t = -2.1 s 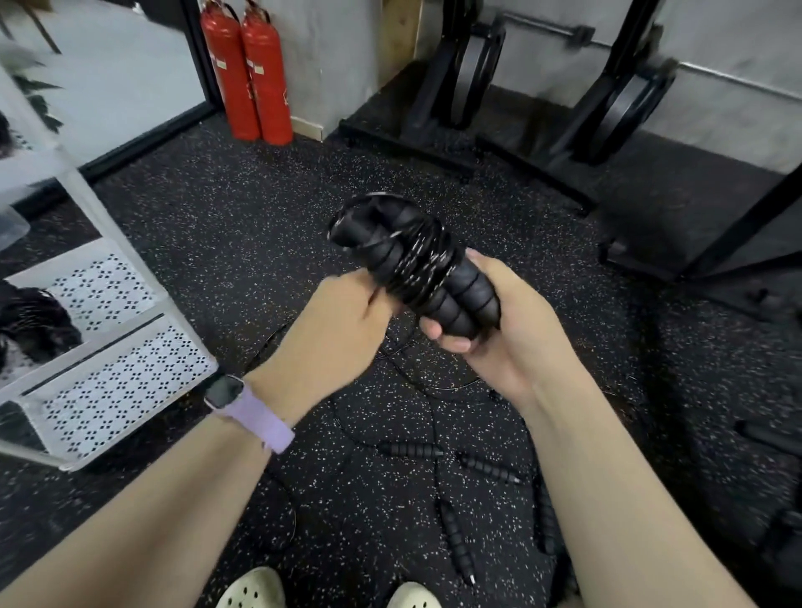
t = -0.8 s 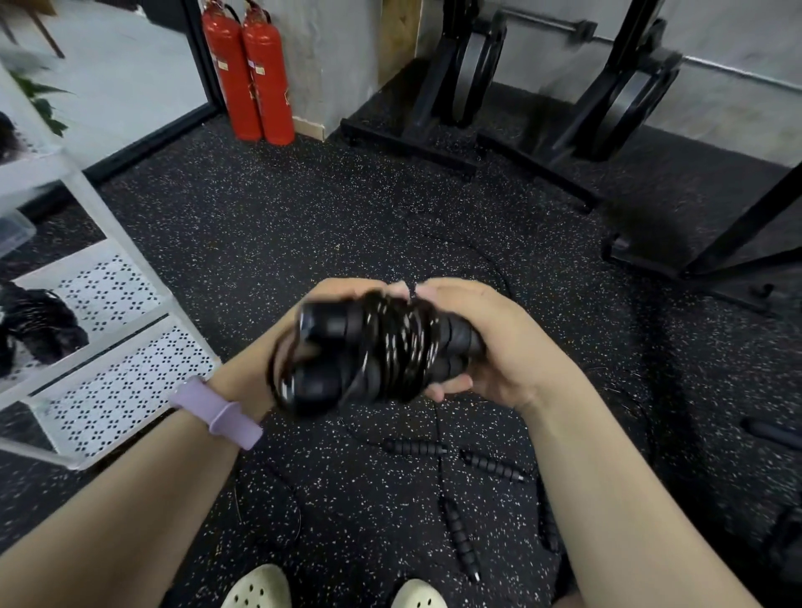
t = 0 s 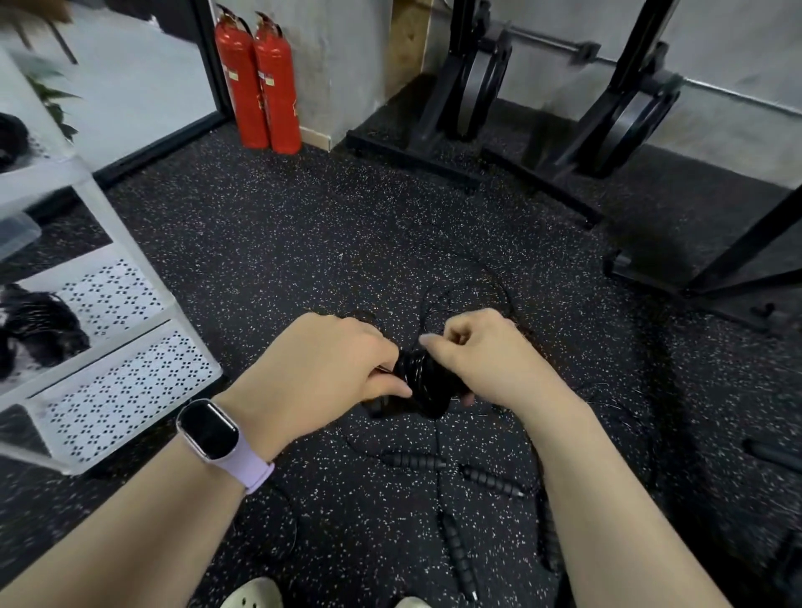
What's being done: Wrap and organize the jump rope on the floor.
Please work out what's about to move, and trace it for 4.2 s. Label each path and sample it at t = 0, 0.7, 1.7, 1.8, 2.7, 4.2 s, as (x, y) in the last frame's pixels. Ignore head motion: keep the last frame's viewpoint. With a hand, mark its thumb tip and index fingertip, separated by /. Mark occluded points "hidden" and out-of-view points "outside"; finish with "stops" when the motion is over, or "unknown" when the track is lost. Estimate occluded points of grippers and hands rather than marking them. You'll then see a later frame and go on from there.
black jump rope with foam handles: (420, 381) (396, 448) (446, 383) (442, 393) (438, 379) (431, 356)
left hand: (421, 383)/(386, 373) (434, 374)/(380, 396) (446, 380)/(436, 356) (437, 369)/(411, 361) (434, 327)/(409, 337) (391, 259)/(361, 320)
right hand: (423, 336)/(455, 367) (406, 328)/(414, 395) (438, 308)/(418, 301) (453, 286)/(417, 309) (471, 241)/(392, 255) (427, 397)/(384, 344)

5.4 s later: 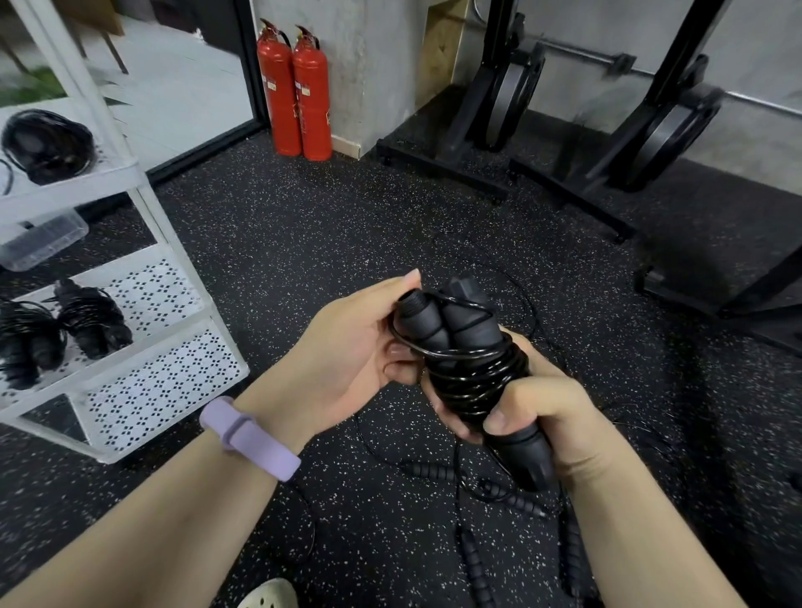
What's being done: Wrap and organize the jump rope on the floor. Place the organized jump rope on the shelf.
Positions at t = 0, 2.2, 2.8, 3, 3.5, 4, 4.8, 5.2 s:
black jump rope with foam handles: (474, 376) (437, 302) (142, 326) (76, 333) (113, 266) (157, 274) (172, 287) (172, 287)
left hand: (423, 285)/(437, 301) (485, 361)/(456, 319) (203, 353)/(178, 359) (126, 366)/(89, 366) (128, 294)/(94, 295) (198, 287)/(150, 295) (245, 409)/(236, 412) (252, 475)/(246, 488)
right hand: (482, 415)/(415, 362) (451, 286)/(439, 262) (173, 331)/(182, 330) (105, 345)/(114, 336) (128, 284)/(134, 274) (191, 300)/(178, 301) (294, 400)/(282, 404) (346, 473)/(338, 478)

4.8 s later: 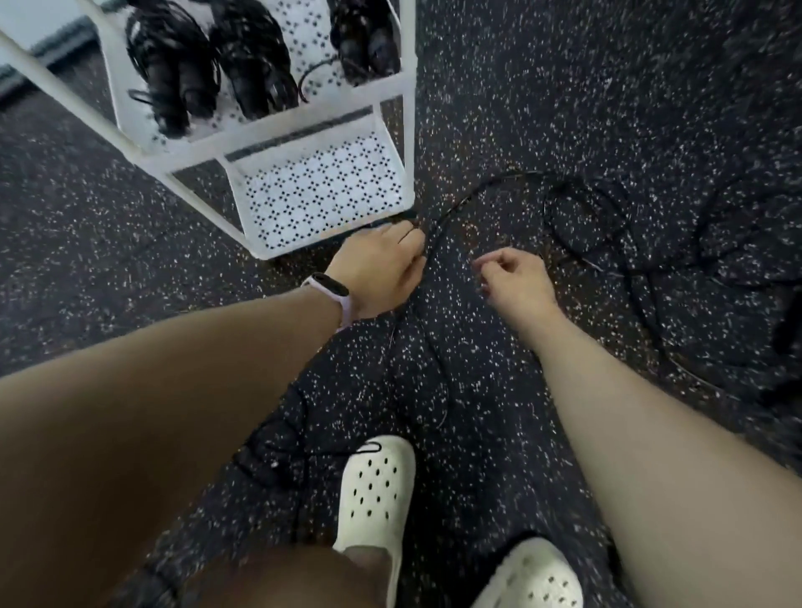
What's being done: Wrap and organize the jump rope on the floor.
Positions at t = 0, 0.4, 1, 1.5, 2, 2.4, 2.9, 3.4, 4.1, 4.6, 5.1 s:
black jump rope with foam handles: (551, 201) (551, 201) (454, 221) (548, 266) (761, 230) outside outside outside outside outside (761, 464)
left hand: (421, 256)/(408, 256) (399, 332)/(389, 342) (422, 318)/(409, 324) (558, 339)/(554, 333) outside outside unknown
right hand: (486, 267)/(469, 267) (508, 375)/(498, 378) (483, 373)/(474, 371) (546, 297)/(531, 311) outside outside outside outside unknown

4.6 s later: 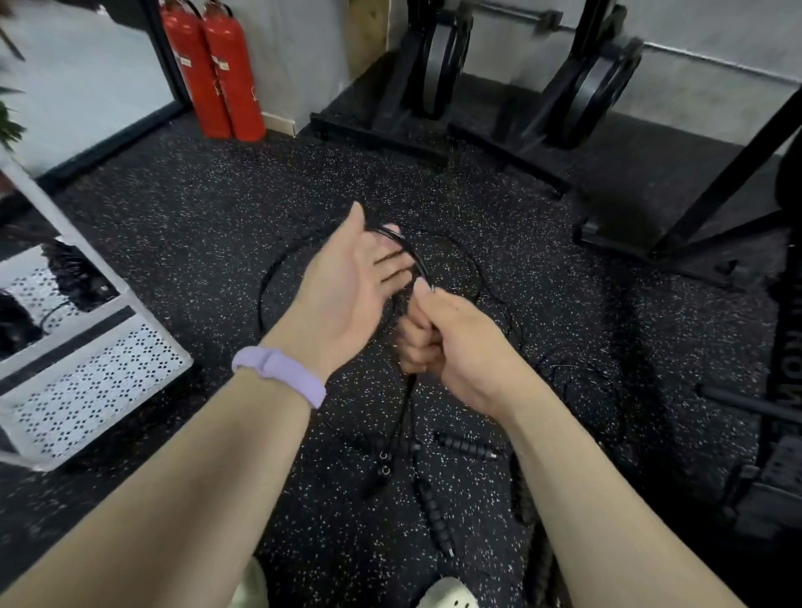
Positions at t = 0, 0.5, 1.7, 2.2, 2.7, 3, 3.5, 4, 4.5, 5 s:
black jump rope with foam handles: (407, 376) (397, 407) (398, 355) (447, 309) (431, 317) (428, 320) (417, 341) (403, 344) (407, 323) (424, 302)
left hand: (358, 208)/(411, 242) (417, 281)/(417, 311) (360, 229)/(378, 242) (427, 288)/(422, 329) (420, 281)/(421, 322) (420, 294)/(412, 337) (357, 203)/(403, 245) (345, 197)/(355, 235) (311, 183)/(360, 258) (388, 287)/(373, 310)
right hand: (416, 281)/(429, 325) (449, 257)/(390, 309) (374, 339)/(372, 346) (440, 281)/(426, 293) (416, 282)/(397, 287) (416, 280)/(390, 283) (385, 307)/(356, 310) (411, 332)/(324, 331) (413, 345)/(357, 330) (413, 341)/(420, 331)

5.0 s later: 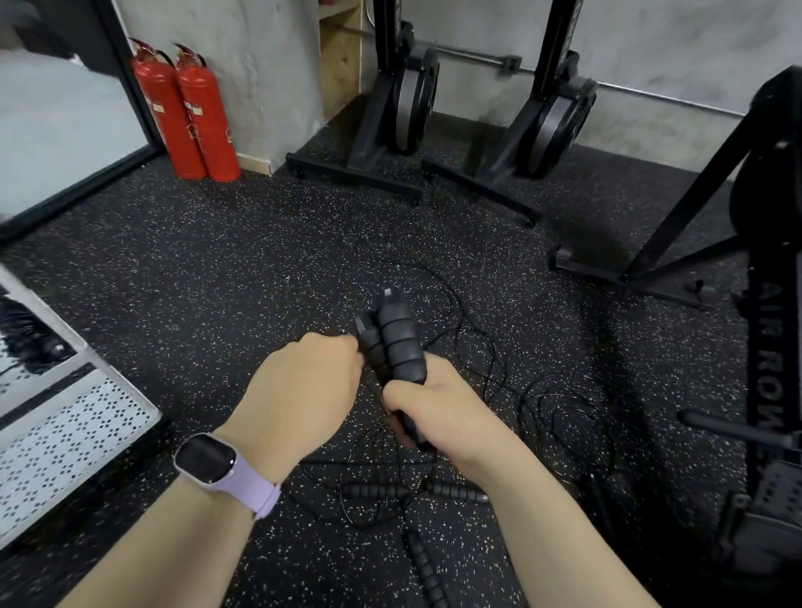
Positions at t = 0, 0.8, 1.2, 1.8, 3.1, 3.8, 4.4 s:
black jump rope with foam handles: (396, 357) (379, 468) (366, 447) (399, 356) (398, 356) (358, 407) (444, 302)
left hand: (359, 343)/(343, 368) (364, 420)/(343, 433) (399, 387)/(393, 405) (366, 307)/(373, 357) (343, 322)/(317, 363) (357, 342)/(345, 369) (347, 328)/(321, 387)
right hand: (386, 401)/(393, 389) (399, 492)/(400, 478) (404, 487)/(415, 484) (405, 415)/(388, 404) (394, 377)/(416, 387) (389, 449)/(362, 451) (468, 293)/(421, 302)

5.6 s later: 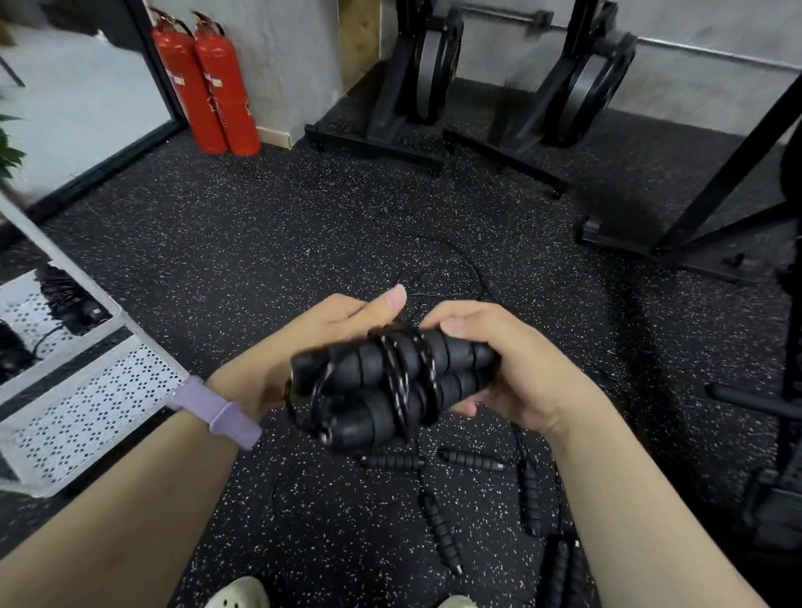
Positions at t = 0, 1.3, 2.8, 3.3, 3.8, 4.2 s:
black jump rope with foam handles: (391, 382) (400, 409) (396, 389) (408, 309) (459, 287) (402, 384)
left hand: (403, 299)/(365, 358) (375, 314)/(350, 344) (380, 308)/(333, 348) (385, 309)/(382, 331) (382, 315)/(363, 342) (404, 347)/(357, 351)
right hand: (440, 333)/(422, 354) (422, 354)/(431, 378) (407, 353)/(412, 369) (442, 276)/(414, 304) (492, 277)/(496, 295) (416, 341)/(426, 364)

